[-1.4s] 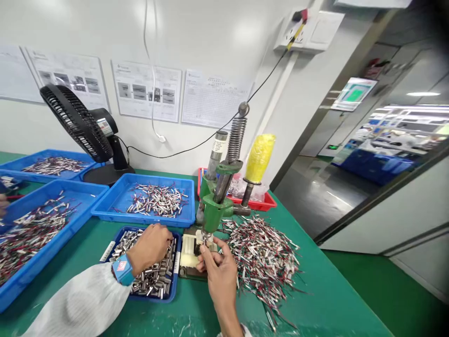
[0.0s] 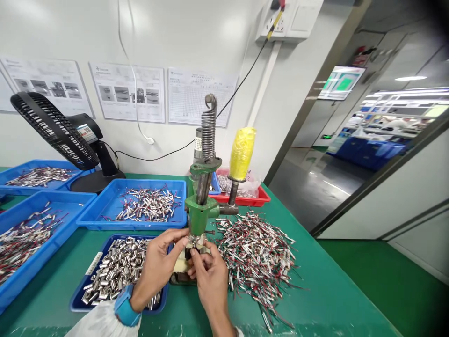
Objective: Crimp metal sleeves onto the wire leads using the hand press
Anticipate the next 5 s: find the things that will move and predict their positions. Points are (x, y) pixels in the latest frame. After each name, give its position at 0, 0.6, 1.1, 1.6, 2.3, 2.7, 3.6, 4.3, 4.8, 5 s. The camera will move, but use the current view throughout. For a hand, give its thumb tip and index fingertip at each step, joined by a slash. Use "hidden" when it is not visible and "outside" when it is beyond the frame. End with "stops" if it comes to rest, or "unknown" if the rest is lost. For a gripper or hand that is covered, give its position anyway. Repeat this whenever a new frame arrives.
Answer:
press lever with yellow handle: (242, 154) (242, 154) (272, 219) (243, 155) stops
small metal sleeve: (189, 239) (195, 240) (192, 249) hidden hidden hidden hidden hidden hidden hidden
red and black wire lead: hidden hidden hidden hidden (214, 251) (204, 249) (195, 255) (195, 252) stops
small metal sleeve: hidden hidden hidden hidden hidden (167, 246) (173, 242) (174, 242) (192, 238) (193, 240)
left hand: (186, 239)/(189, 233) (191, 241)/(194, 229) (188, 245)/(191, 234) (177, 232)/(180, 232) (157, 255)/(162, 258) (167, 249)/(168, 244) (173, 247)/(176, 242) (173, 245)/(176, 239) (192, 238)/(192, 221) (194, 240)/(198, 226)
right hand: (194, 248)/(198, 243) (211, 244)/(216, 235) (285, 169)/(264, 140) (218, 223)/(216, 224) (213, 252)/(217, 241) (205, 252)/(206, 247) (195, 257)/(194, 267) (193, 250)/(192, 264) (194, 251)/(195, 267) (194, 252)/(196, 268)

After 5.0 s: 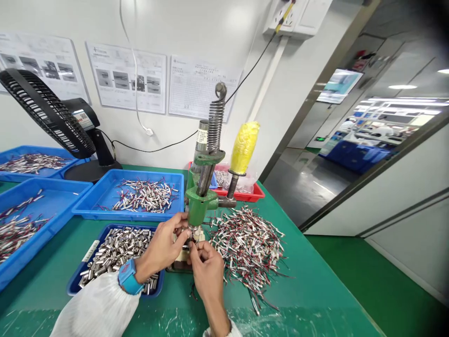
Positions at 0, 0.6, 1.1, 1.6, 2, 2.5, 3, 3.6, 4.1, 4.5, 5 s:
press lever with yellow handle: (245, 148) (240, 146) (243, 148) (243, 148) (243, 148) (243, 148) (243, 148) (279, 198) (244, 148) stops
red and black wire lead: hidden hidden hidden (214, 217) (194, 238) (190, 238) (190, 240) (186, 238) (190, 238) hidden hidden
small metal sleeve: hidden hidden hidden hidden (169, 231) (185, 225) (190, 230) (187, 232) (190, 232) hidden hidden
red and black wire lead: hidden hidden hidden hidden hidden hidden hidden hidden hidden (214, 221) (206, 243)
left hand: (190, 230)/(195, 217) (184, 233)/(187, 225) (196, 235)/(196, 238) (151, 231)/(155, 228) (168, 233)/(171, 230) (183, 226)/(181, 219) (190, 231)/(193, 221) (183, 236)/(186, 229) (195, 236)/(191, 239) (159, 231)/(162, 227) (158, 246)/(163, 239)
right hand: (190, 241)/(191, 256) (239, 125)/(236, 134) (221, 219)/(214, 213) (213, 218)/(211, 216) (194, 242)/(194, 243) (191, 238)/(192, 255) (191, 242)/(195, 257) (275, 122)/(260, 117) (215, 224)/(211, 224) (215, 219)/(213, 218) (205, 247)/(205, 241)

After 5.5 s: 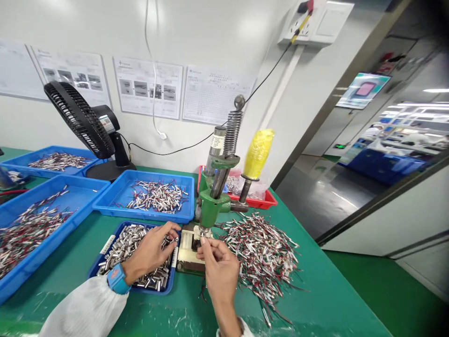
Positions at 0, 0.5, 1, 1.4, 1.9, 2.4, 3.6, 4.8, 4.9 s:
small metal sleeve: hidden (190, 230) (195, 227) (201, 229) (201, 230) (198, 231) hidden hidden hidden
red and black wire lead: hidden hidden hidden hidden hidden hidden (216, 271) (210, 254) (210, 257)
left hand: (174, 241)/(180, 231) (189, 231)/(188, 223) (193, 230)/(194, 226) (201, 230)/(204, 220) (198, 232)/(204, 229) (196, 235)/(198, 228) (212, 234)/(210, 234) (170, 233)/(172, 237) (172, 236)/(174, 238)
right hand: (204, 238)/(201, 244) (205, 241)/(201, 248) (202, 240)/(201, 252) (202, 239)/(204, 255) (213, 245)/(214, 256) (241, 127)/(254, 126) (222, 273)/(220, 279) (213, 254)/(211, 261) (214, 255)/(212, 261)

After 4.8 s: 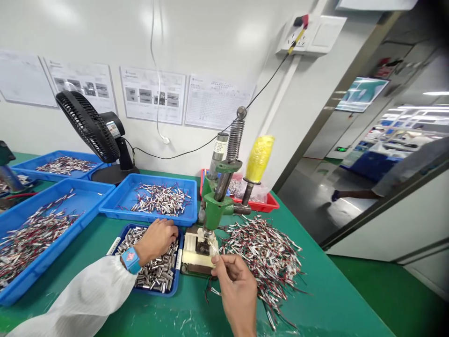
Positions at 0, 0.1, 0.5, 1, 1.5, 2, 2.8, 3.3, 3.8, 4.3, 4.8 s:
red and black wire lead: (214, 256) (214, 259) (205, 249) (208, 246) stops
small metal sleeve: hidden hidden hidden hidden (184, 232) (199, 229) hidden hidden hidden hidden hidden
left hand: (174, 236)/(176, 240) (176, 239)/(178, 241) (175, 242)/(173, 246) (172, 241)/(175, 242) (185, 233)/(182, 235) (200, 230)/(199, 224) (198, 321)/(202, 297) (182, 304)/(190, 302) (163, 298)/(170, 293) (177, 246)/(179, 242) (176, 247)/(180, 246)
right hand: (217, 256)/(216, 264) (218, 257)/(216, 264) (206, 245)/(204, 255) (209, 244)/(207, 250) (207, 239)/(203, 250) (206, 242)/(207, 258) stops

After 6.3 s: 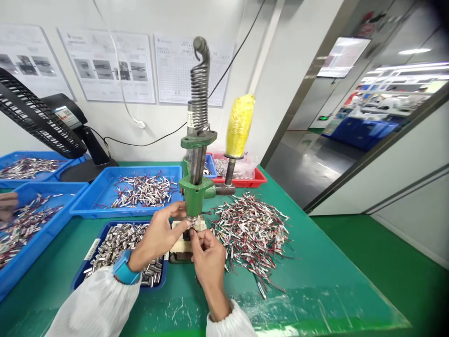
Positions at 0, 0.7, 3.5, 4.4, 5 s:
red and black wire lead: hidden hidden hidden (214, 267) (191, 230)
left hand: (191, 220)/(196, 208) (188, 220)/(192, 213) (185, 258)/(177, 248) (162, 238)/(164, 241) (173, 227)/(173, 226)

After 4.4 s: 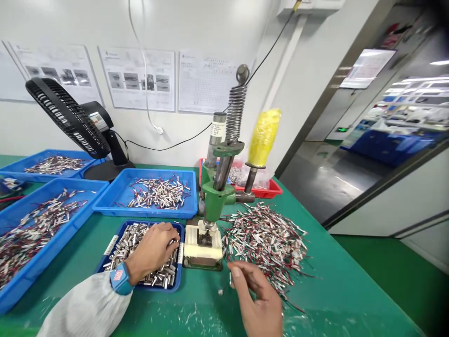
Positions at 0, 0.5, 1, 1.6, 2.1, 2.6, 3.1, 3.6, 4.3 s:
press lever with yellow handle: (265, 138) (265, 138) (265, 138) (265, 138) (306, 202) (263, 140) stops
red and black wire lead: (231, 275) (208, 235) (208, 235) (207, 234) (209, 245) hidden hidden hidden hidden
small metal sleeve: hidden (192, 230) (205, 225) (205, 228) (207, 239) hidden hidden hidden hidden
red and black wire lead: hidden hidden hidden hidden hidden (218, 274) (212, 274) (207, 260) (221, 256)
left hand: (177, 241)/(179, 243) (191, 230)/(190, 230) (203, 225)/(205, 213) (205, 229)/(205, 219) (199, 227)/(201, 221) (209, 235)/(210, 239) (171, 228)/(174, 229) (175, 232)/(178, 235) (181, 230)/(182, 227)
right hand: (234, 271)/(232, 267) (211, 232)/(221, 218) (207, 231)/(211, 225) (230, 234)/(236, 221) (359, 124)/(316, 130) (226, 270)/(223, 272) (218, 281)/(213, 287) (213, 254)/(213, 258) (229, 249)/(229, 252)

